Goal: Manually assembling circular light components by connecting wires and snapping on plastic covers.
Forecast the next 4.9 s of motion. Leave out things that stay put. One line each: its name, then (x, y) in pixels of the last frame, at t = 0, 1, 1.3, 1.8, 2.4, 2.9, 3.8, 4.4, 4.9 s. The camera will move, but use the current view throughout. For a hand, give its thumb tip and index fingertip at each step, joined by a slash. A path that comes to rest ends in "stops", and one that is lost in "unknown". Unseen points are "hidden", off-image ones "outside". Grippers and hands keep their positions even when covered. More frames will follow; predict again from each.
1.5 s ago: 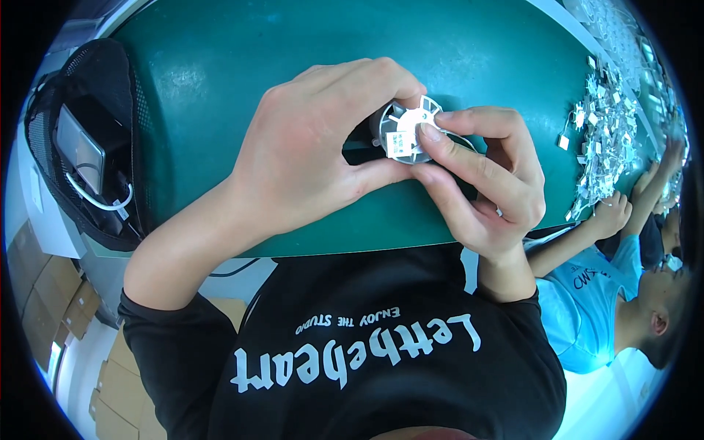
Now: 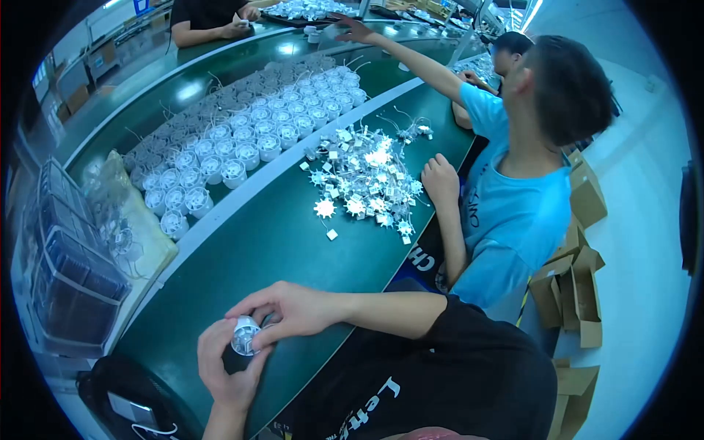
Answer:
round white lamp housing: (245, 335) (201, 242) (186, 97) hidden hidden hidden hidden hidden hidden
round white lamp housing: hidden hidden hidden hidden hidden (254, 328) (260, 327) (252, 335) (240, 344)
left hand: (266, 347)/(234, 327) (217, 319)/(210, 299) (239, 321)/(233, 300) (261, 332)/(264, 325) (265, 332)/(267, 324) (267, 341)/(233, 299) (268, 341)/(251, 310) (277, 347)/(241, 300) (240, 343)/(222, 307)
right hand: (257, 345)/(231, 315) (206, 224)/(193, 228) (189, 98)/(182, 109) (184, 219)/(172, 217) (193, 216)/(174, 210) (263, 338)/(245, 303) (299, 350)/(291, 342) (326, 184)/(319, 172) (231, 290)/(213, 278)

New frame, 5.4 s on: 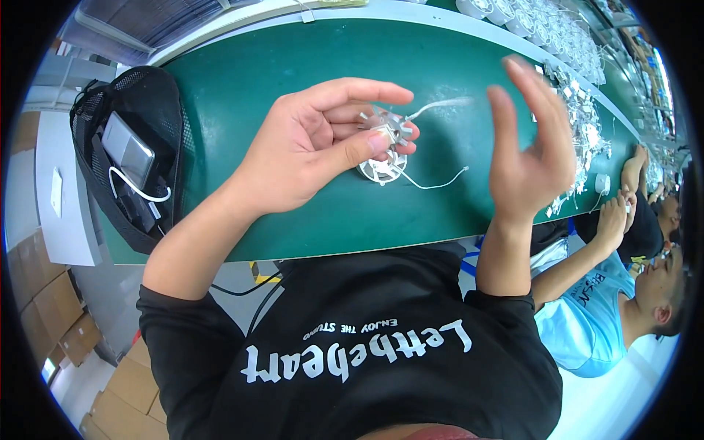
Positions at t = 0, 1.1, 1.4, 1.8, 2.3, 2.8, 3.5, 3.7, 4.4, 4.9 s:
round white lamp housing: (382, 161) (389, 160) (388, 161) (390, 158) (391, 162) (386, 162) (388, 139) (379, 139) hidden hidden
star-shaped metal plate with wired connector: (387, 126) (395, 159) (394, 160) (396, 158) (397, 162) (388, 162) (380, 151) (374, 150) hidden hidden
left hand: (385, 142)/(405, 97) (386, 195)/(398, 134) (386, 193)/(384, 145) (385, 185)/(386, 144) (389, 181)/(382, 143) (381, 187)/(377, 149) (384, 161)/(378, 99) (370, 154)/(372, 111) (377, 120)/(389, 104) (377, 138)/(388, 130)
right hand: (482, 90)/(492, 71) (409, 182)/(411, 160) (408, 178)/(409, 157) (411, 186)/(406, 163) (407, 189)/(405, 159) (419, 187)/(422, 176) (395, 158)/(389, 109) (392, 148)/(384, 107) outside outside

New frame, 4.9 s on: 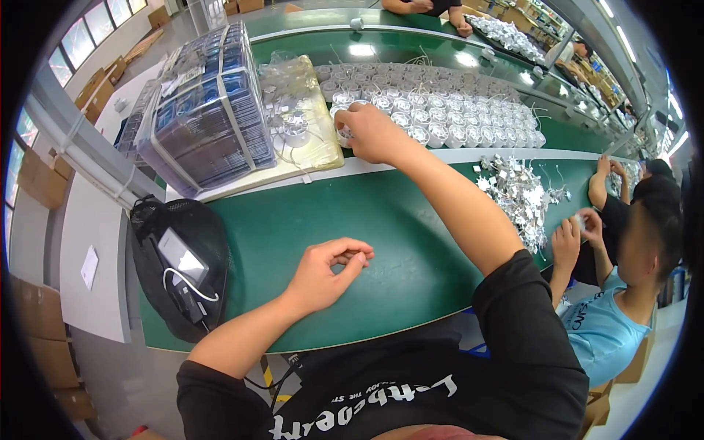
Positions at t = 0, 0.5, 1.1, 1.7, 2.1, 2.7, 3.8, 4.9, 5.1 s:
round white lamp housing: (345, 129) (369, 259) (373, 266) (368, 272) (368, 269) (368, 265) (366, 270) (376, 273) (377, 275)
star-shaped metal plate with wired connector: hidden hidden hidden hidden hidden hidden (372, 247) (378, 273) (380, 274)
left hand: (362, 258)/(369, 252) (382, 277)/(362, 220) (372, 287)/(376, 249) (376, 288)/(377, 255) unknown
right hand: (349, 143)/(341, 128) (382, 265)/(372, 227) (382, 314)/(388, 305) (508, 187)/(513, 177) (505, 178)/(504, 165) (500, 174)/(503, 154) (382, 264)/(370, 247) (385, 292)/(384, 270) (388, 291)/(389, 267)

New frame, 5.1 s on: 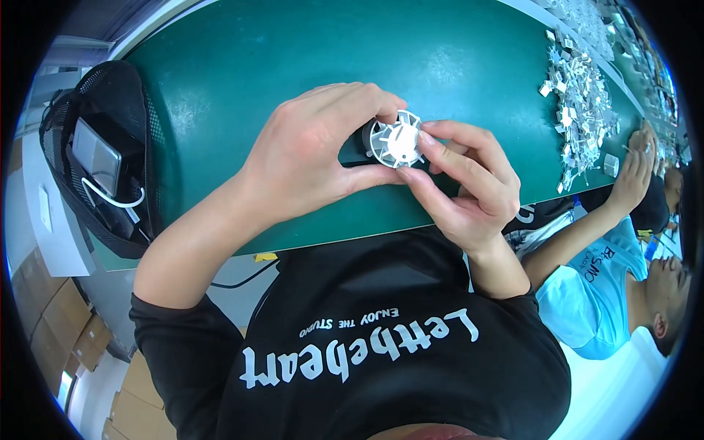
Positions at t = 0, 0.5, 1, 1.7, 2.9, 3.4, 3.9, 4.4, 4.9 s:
star-shaped metal plate with wired connector: (400, 139) (401, 136) (398, 140) (388, 131) hidden hidden hidden hidden hidden
round white lamp housing: hidden hidden hidden hidden hidden hidden hidden outside (439, 98)
left hand: (389, 166)/(389, 118) (392, 162)/(394, 118) (384, 165)/(388, 124) (388, 162)/(383, 118) (367, 88)/(376, 64) (354, 109)/(365, 89) (347, 116)/(358, 95) (347, 111)/(316, 38) (383, 133)/(391, 67)
right hand: (406, 166)/(419, 133) (407, 158)/(415, 125) (408, 167)/(405, 139) (431, 146)/(427, 133) unknown

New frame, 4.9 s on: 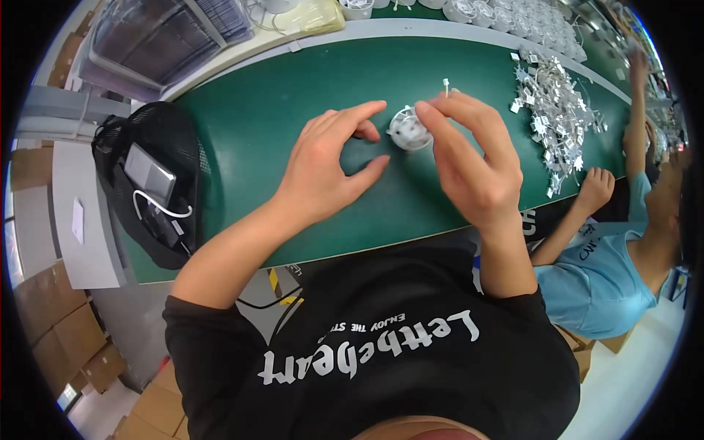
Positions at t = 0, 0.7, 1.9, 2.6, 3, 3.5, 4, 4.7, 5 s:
round white lamp housing: (410, 129) (375, 158) (366, 163) (378, 163) (378, 163) (378, 163) (377, 159) stops
star-shaped metal plate with wired connector: hidden hidden hidden (495, 84) (362, 138) (386, 132) (384, 154) (377, 152) (376, 152)
left hand: (381, 166)/(381, 113) (387, 178)/(393, 121) (371, 173)/(379, 140) (387, 164)/(384, 97) (357, 162)/(384, 126) (380, 150)/(392, 120) (384, 194)/(386, 156) (379, 174)/(375, 120) (378, 173)/(360, 138)
right hand: (440, 131)/(420, 106) (411, 160)/(414, 120) (546, 85)/(540, 67) (548, 52)/(543, 29) (460, 68)/(441, 38) (463, 96)/(460, 72) (406, 172)/(392, 149) (395, 165)/(384, 140) (397, 167)/(384, 143)

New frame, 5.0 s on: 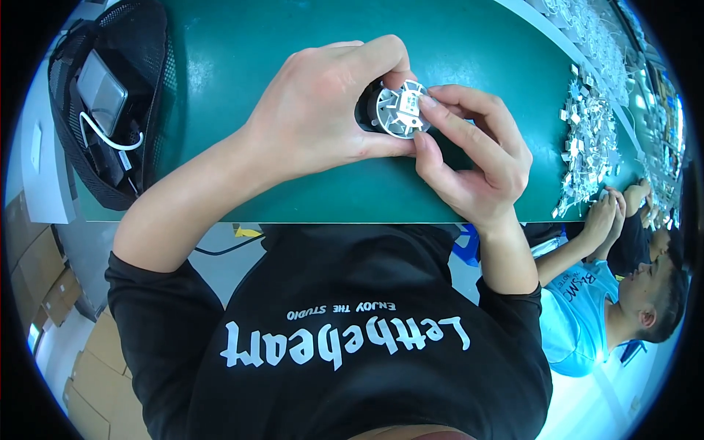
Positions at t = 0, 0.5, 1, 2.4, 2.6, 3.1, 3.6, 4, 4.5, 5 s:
round white lamp housing: outside outside outside outside outside outside (418, 83) (408, 103) (409, 113) (404, 101)
left hand: (397, 132)/(393, 83) (395, 130)/(396, 90) (395, 136)/(389, 94) (399, 50)/(398, 11) (400, 69)/(414, 44) (397, 81)/(414, 76) (408, 86)/(415, 12) (395, 136)/(443, 69) (385, 141)/(430, 95) (393, 132)/(422, 81)

